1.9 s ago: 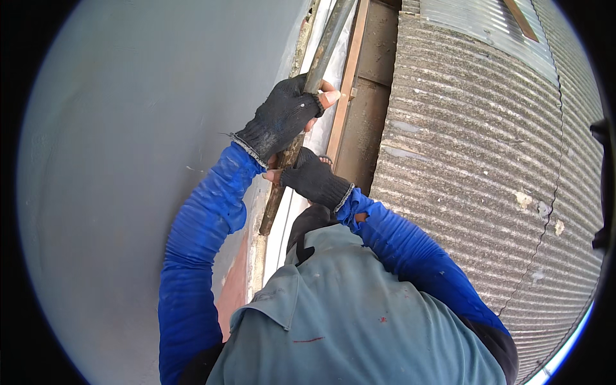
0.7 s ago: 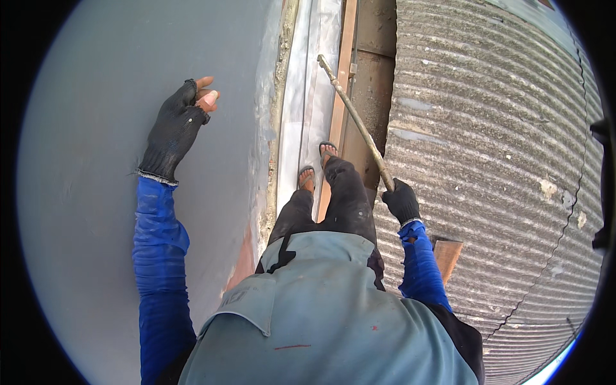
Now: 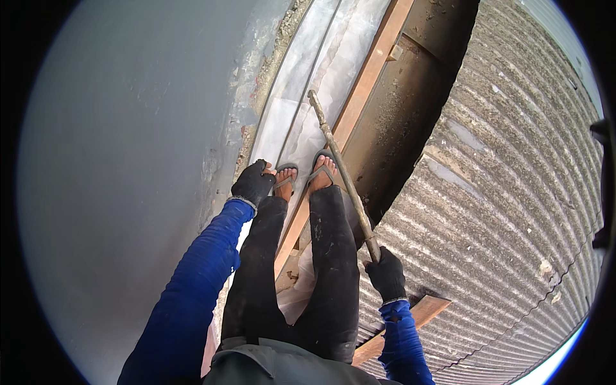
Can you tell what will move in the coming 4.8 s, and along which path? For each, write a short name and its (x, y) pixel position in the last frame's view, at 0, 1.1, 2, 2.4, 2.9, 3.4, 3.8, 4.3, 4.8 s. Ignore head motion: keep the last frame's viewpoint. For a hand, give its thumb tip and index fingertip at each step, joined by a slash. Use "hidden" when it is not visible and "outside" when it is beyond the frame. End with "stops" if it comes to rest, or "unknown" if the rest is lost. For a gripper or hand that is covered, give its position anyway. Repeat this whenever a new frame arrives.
long metal rebar bending bar: (346, 178) (375, 142) (374, 142) (359, 144) (338, 144) (326, 147) (317, 150) (349, 150) (380, 134)
left hand: (272, 175)/(268, 167) (286, 146)/(282, 142) (281, 147)/(278, 141) (281, 144)/(277, 139) (283, 142)/(279, 140) (283, 141)/(279, 139) (282, 142)/(278, 139) (281, 143)/(277, 140) (281, 152)/(276, 148)
right hand: (367, 263)/(376, 257) (398, 208)/(413, 196) (408, 218)/(415, 198) (386, 226)/(405, 201) (355, 229)/(372, 202) (333, 233)/(351, 203) (321, 233)/(338, 204) (370, 236)/(381, 202) (403, 229)/(412, 207)

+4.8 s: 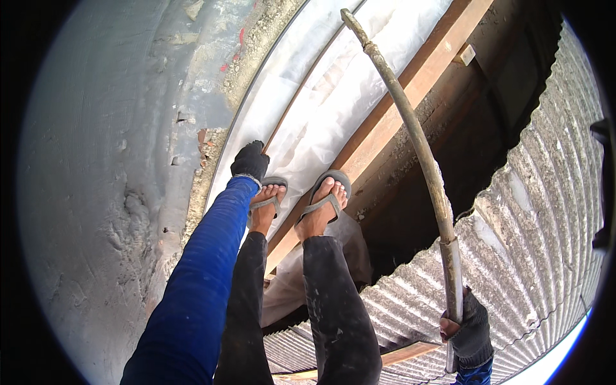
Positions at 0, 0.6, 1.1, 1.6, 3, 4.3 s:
long metal rebar bending bar: (430, 171) (353, 218) (346, 214) (342, 219) (281, 236) (261, 234)
left hand: (265, 154)/(259, 147) (264, 153)/(258, 143) (264, 151)/(260, 141) (264, 151)/(259, 140) (262, 148)/(258, 142) (274, 173)/(272, 181)
right hand: (440, 322)/(453, 290) (396, 348)/(406, 319) (396, 344)/(404, 316) (401, 339)/(406, 309) (293, 372)/(313, 345) (254, 351)/(272, 331)

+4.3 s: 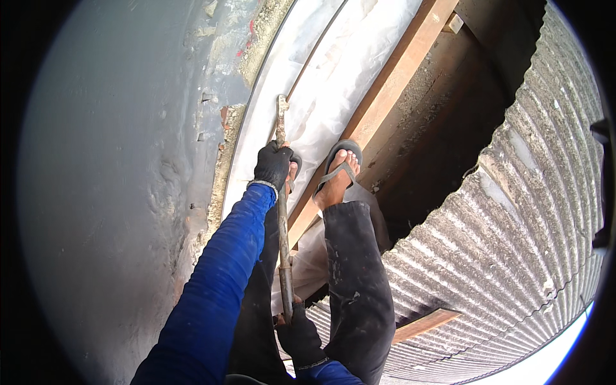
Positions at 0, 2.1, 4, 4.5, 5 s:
long metal rebar bending bar: (282, 202) (457, 320) (438, 276) outside outside
right hand: (280, 319)/(296, 297) (437, 343)/(442, 332) (438, 302)/(425, 256) outside/(272, 366) outside

